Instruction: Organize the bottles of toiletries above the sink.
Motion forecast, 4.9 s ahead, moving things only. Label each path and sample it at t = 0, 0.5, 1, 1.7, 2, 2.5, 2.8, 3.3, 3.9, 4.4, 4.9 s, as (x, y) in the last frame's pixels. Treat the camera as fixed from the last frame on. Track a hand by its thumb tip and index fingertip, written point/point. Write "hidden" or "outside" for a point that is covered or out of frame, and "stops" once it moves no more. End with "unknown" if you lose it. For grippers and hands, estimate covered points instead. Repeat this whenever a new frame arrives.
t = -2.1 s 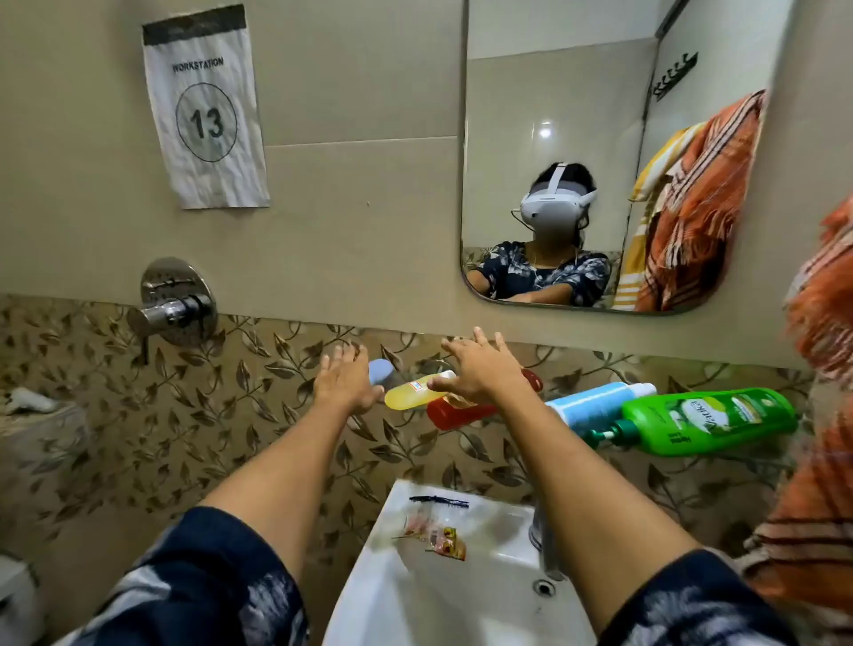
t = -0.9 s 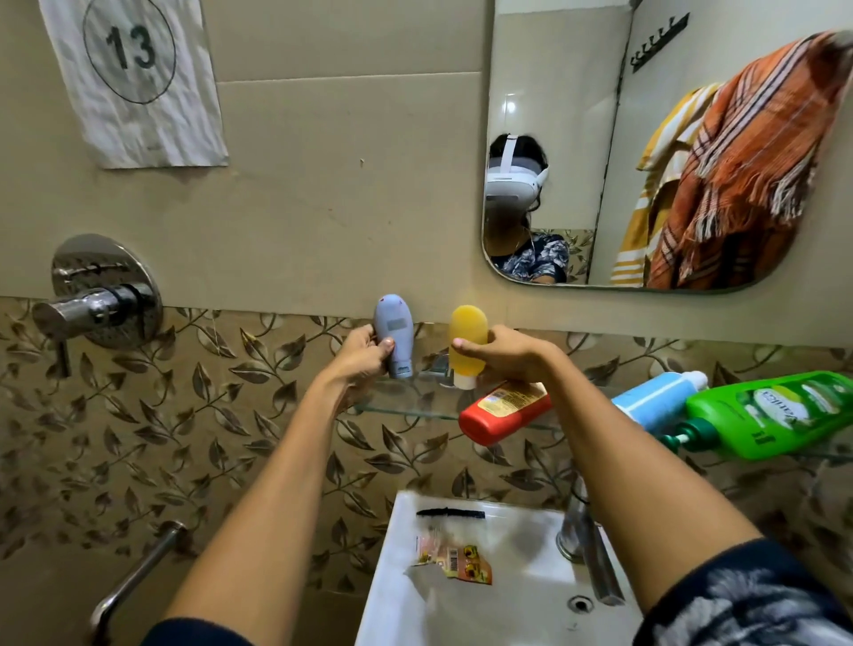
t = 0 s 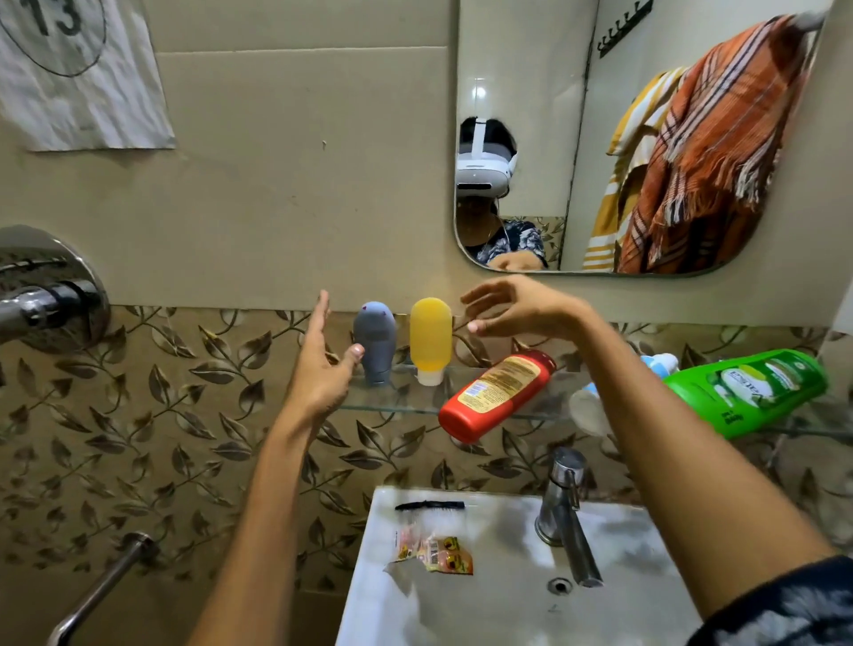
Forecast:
red shampoo bottle: (497, 396) (517, 387) (511, 379) (517, 313) stops
light blue bottle with white pump: (624, 390) (624, 390) (609, 400) (632, 331) (634, 327) (629, 325) (658, 319) stops
green pump bottle: (740, 394) (740, 394) (740, 394) (740, 394) (740, 394) (740, 394) (740, 394) (723, 399) (728, 392) (771, 329) (768, 321)
left hand: (358, 347)/(323, 287) (538, 429)/(516, 364) (503, 409)/(496, 353) (545, 277)/(505, 240) (544, 291)/(516, 269) (540, 334)/(518, 302) (541, 302)/(464, 253) (633, 355)/(625, 299) (647, 404)/(700, 370) (805, 305)/(773, 276) (790, 282)/(744, 271)
right hand: (468, 333)/(460, 304) (578, 378)/(560, 338) (587, 420)/(573, 386) (611, 381)/(574, 341) (603, 349)/(582, 340) (595, 354)/(580, 344) (597, 362)/(543, 332) (777, 417)/(703, 340) (752, 430)/(712, 355) (797, 317)/(797, 288) (835, 297)/(810, 303)

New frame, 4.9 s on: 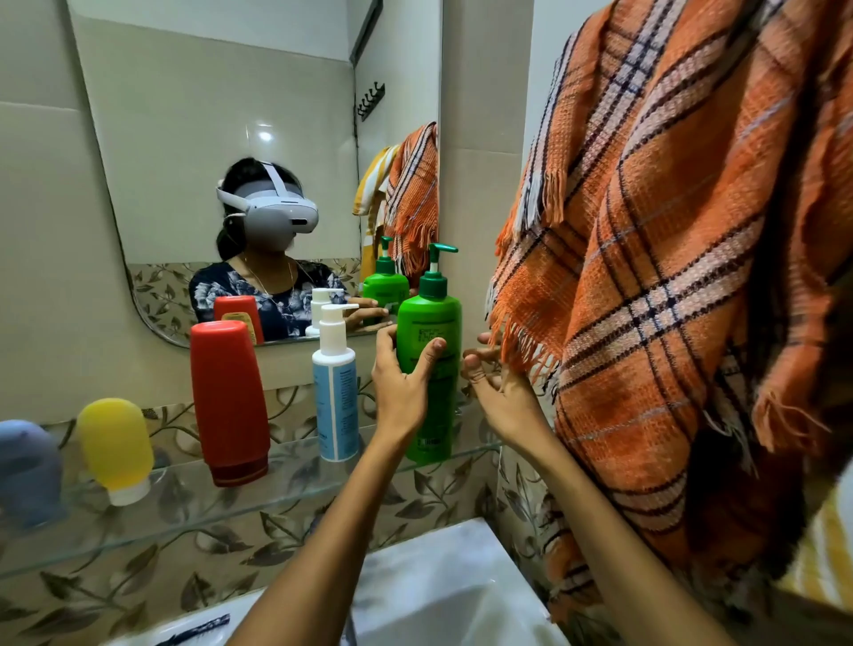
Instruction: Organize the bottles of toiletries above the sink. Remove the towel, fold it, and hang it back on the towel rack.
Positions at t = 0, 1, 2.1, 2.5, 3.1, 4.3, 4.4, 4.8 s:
green pump bottle: (429, 373) (424, 408) stops
orange plaid fringed towel: (660, 273) (660, 273) (744, 375) hidden hidden hidden hidden hidden
left hand: (441, 338)/(417, 330) (551, 224)/(478, 183) (532, 133)/(594, 168) unknown
right hand: (460, 350)/(449, 356) (493, 279)/(471, 336) (618, 124)/outside unknown

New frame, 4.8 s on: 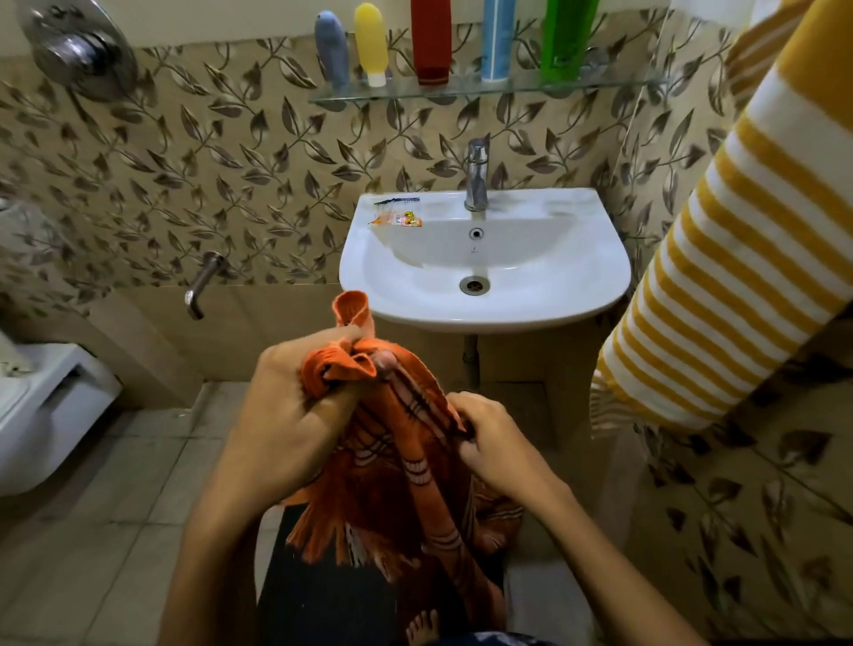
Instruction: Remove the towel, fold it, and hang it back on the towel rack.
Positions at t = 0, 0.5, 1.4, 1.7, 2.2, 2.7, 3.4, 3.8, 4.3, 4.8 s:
orange plaid fringed towel: (396, 453) (376, 513) (329, 546) (335, 522) (374, 444) (408, 478) (408, 459) (406, 480) (408, 466) (420, 500)
left hand: (391, 353)/(366, 389) (415, 432)/(433, 405) (372, 487)/(382, 384) (354, 414)/(330, 443) (275, 304)/(296, 333) (447, 407)/(445, 400) (385, 356)/(348, 287) (419, 405)/(413, 409) (374, 345)/(370, 369) (433, 424)/(451, 404)
right hand: (448, 429)/(436, 426) (403, 394)/(393, 407) (364, 426)/(359, 450) (372, 430)/(351, 415) (489, 419)/(466, 403) (426, 379)/(431, 400) (466, 387)/(461, 400) (410, 378)/(420, 399) (447, 428)/(460, 436) (424, 412)/(433, 434)

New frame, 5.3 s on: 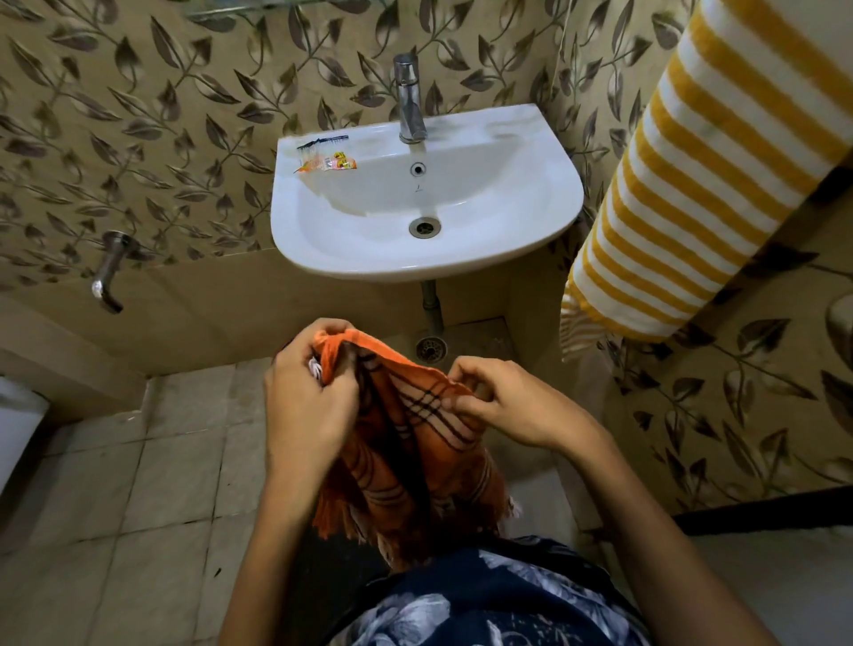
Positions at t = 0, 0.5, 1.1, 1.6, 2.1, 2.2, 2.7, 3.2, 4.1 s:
orange plaid fringed towel: (411, 453) (419, 494) (403, 464) (423, 488) (436, 485) (434, 491) (428, 493) (396, 460) (343, 388)
left hand: (347, 347)/(365, 341) (442, 416)/(450, 384) (359, 374)/(360, 388) (387, 366)/(402, 360) (368, 363)/(406, 382) (379, 357)/(418, 383) (432, 416)/(449, 357) (360, 364)/(395, 356) (328, 283)/(366, 260)
right hand: (437, 401)/(446, 402) (415, 394)/(424, 411) (452, 368)/(466, 379) (430, 377)/(410, 380) (402, 384)/(398, 380) (394, 392)/(386, 377) (426, 406)/(430, 363) (421, 388)/(420, 375) (353, 373)/(352, 361)

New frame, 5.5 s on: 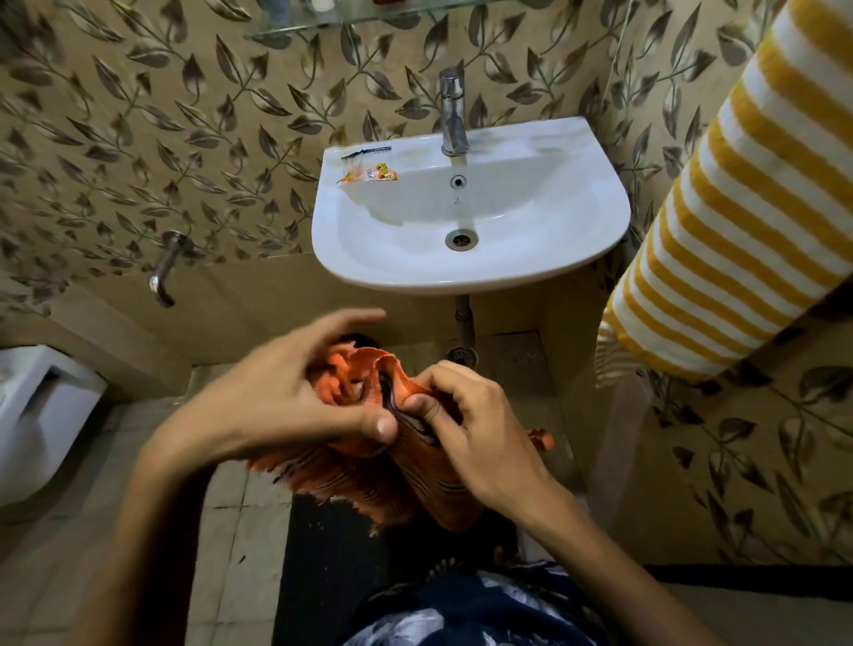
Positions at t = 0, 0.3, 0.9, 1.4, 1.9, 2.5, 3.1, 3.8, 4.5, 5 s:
orange plaid fringed towel: (393, 453) (409, 475) (343, 452) (371, 497) (360, 502) (378, 509) (391, 520) (399, 525) (361, 461) (400, 477)
left hand: (393, 427)/(397, 314) (404, 398)/(367, 403) (301, 373)/(288, 294) (397, 457)/(368, 446) (333, 451)/(343, 347) (382, 456)/(359, 452) (427, 472)/(426, 441) (435, 499)/(441, 436) (316, 379)/(291, 363) unknown
right hand: (403, 388)/(399, 404) (383, 401)/(398, 401) (410, 393)/(419, 425) (369, 441)/(379, 449) (400, 444)/(418, 465) (391, 462)/(419, 467) (394, 453)/(417, 467) (398, 469)/(413, 469) (503, 438)/(516, 444) (613, 329)/(617, 340)

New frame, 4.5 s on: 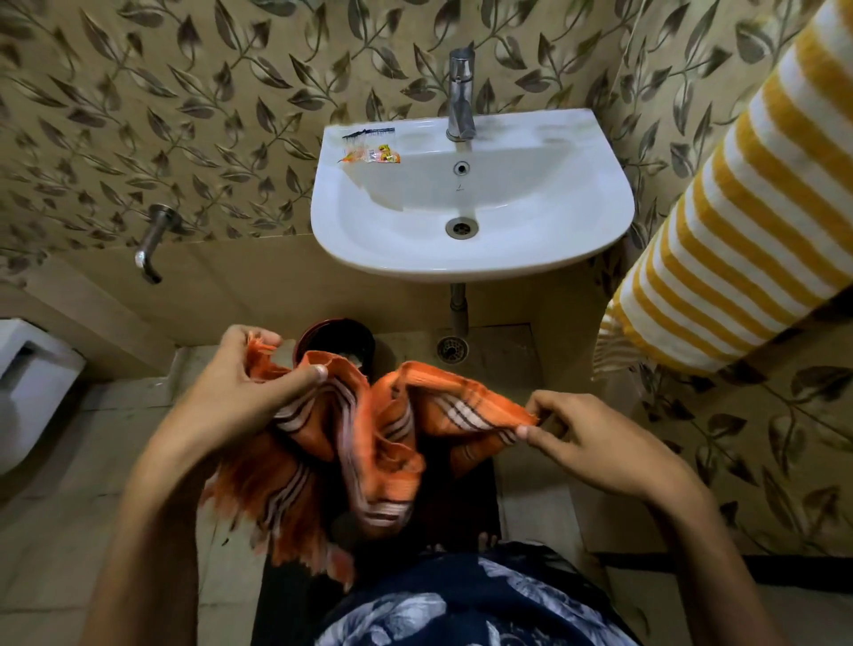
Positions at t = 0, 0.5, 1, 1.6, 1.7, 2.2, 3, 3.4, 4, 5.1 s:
orange plaid fringed towel: (367, 446) (407, 463) (444, 471) (447, 499) (447, 474) (450, 454) (425, 454) (436, 399) (479, 364) (496, 375)
right hand: (509, 427)/(522, 433) (629, 321)/(634, 332) (551, 361)/(514, 327) (431, 378)/(424, 380) (446, 369)/(441, 369) (455, 355)/(442, 348) (430, 340)/(420, 348) (451, 263)/(454, 252) (504, 231)/(506, 222) (591, 236)/(608, 205)

